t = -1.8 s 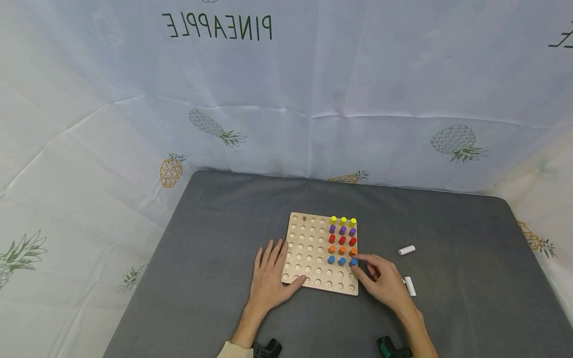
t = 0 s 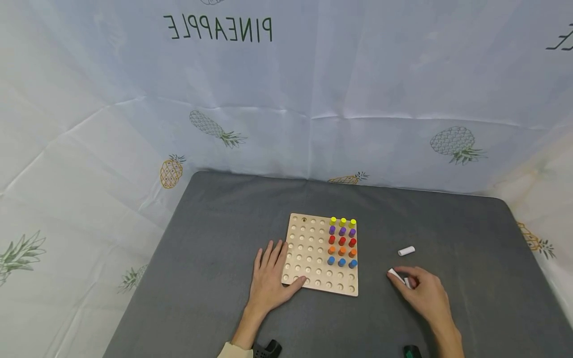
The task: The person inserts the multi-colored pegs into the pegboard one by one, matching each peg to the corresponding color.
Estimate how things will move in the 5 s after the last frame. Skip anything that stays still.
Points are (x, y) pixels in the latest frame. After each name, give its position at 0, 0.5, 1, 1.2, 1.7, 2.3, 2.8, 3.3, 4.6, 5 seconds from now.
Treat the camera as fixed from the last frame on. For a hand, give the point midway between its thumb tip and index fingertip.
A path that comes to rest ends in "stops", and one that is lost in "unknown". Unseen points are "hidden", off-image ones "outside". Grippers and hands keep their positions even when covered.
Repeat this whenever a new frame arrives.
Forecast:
white cylindrical peg: (397, 275) (396, 275) (396, 275) (395, 274) (392, 269) (385, 266) (372, 266) (355, 268) (331, 272) (330, 272)
right hand: (393, 276) (392, 277) (392, 277) (392, 276) (390, 272) (386, 272) (373, 273) (356, 275) (330, 277) (329, 277)

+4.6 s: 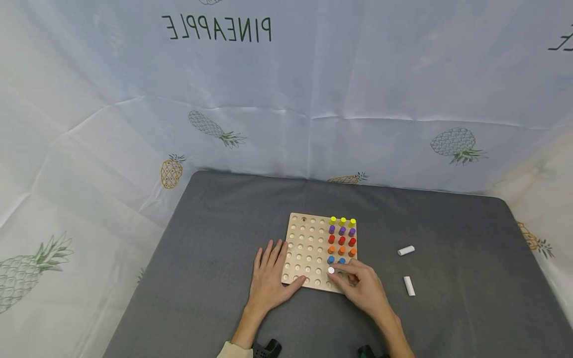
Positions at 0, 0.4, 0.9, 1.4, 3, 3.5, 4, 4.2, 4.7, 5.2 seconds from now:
white cylindrical peg: (409, 285) (409, 285) (409, 285) (409, 285) (409, 285) (409, 284) (413, 287) (413, 287) (409, 284) (397, 275)
right hand: (330, 276) (329, 277) (328, 277) (329, 276) (398, 278) (407, 281) (408, 283) (409, 283) (405, 281) (397, 278)

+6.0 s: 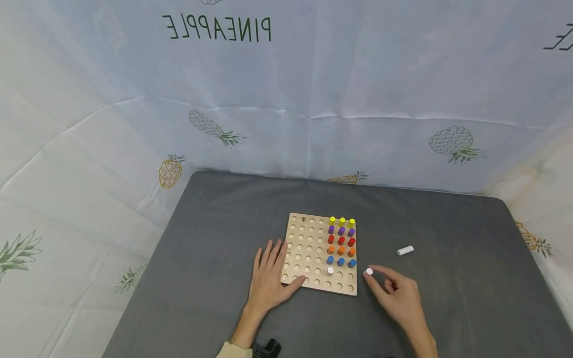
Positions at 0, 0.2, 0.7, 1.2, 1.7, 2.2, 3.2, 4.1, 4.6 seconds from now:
white cylindrical peg: (369, 271) (362, 271) (346, 272) (342, 272) stops
right hand: (369, 276) (360, 277) (344, 277) (339, 276) (339, 279) (339, 278) (341, 277) (380, 271) (396, 264)

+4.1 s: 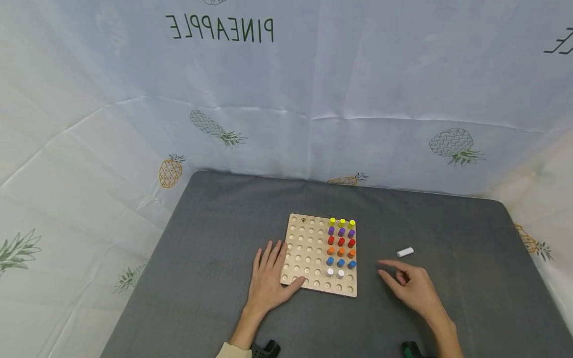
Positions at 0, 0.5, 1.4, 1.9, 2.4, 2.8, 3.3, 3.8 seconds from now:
white cylindrical peg: (405, 252) (405, 252) (404, 254) (403, 253) (394, 251) (384, 254) (373, 260) (366, 264)
right hand: (380, 272) (396, 266) (400, 258) (399, 255) (395, 255) (385, 259) (374, 265) (366, 271)

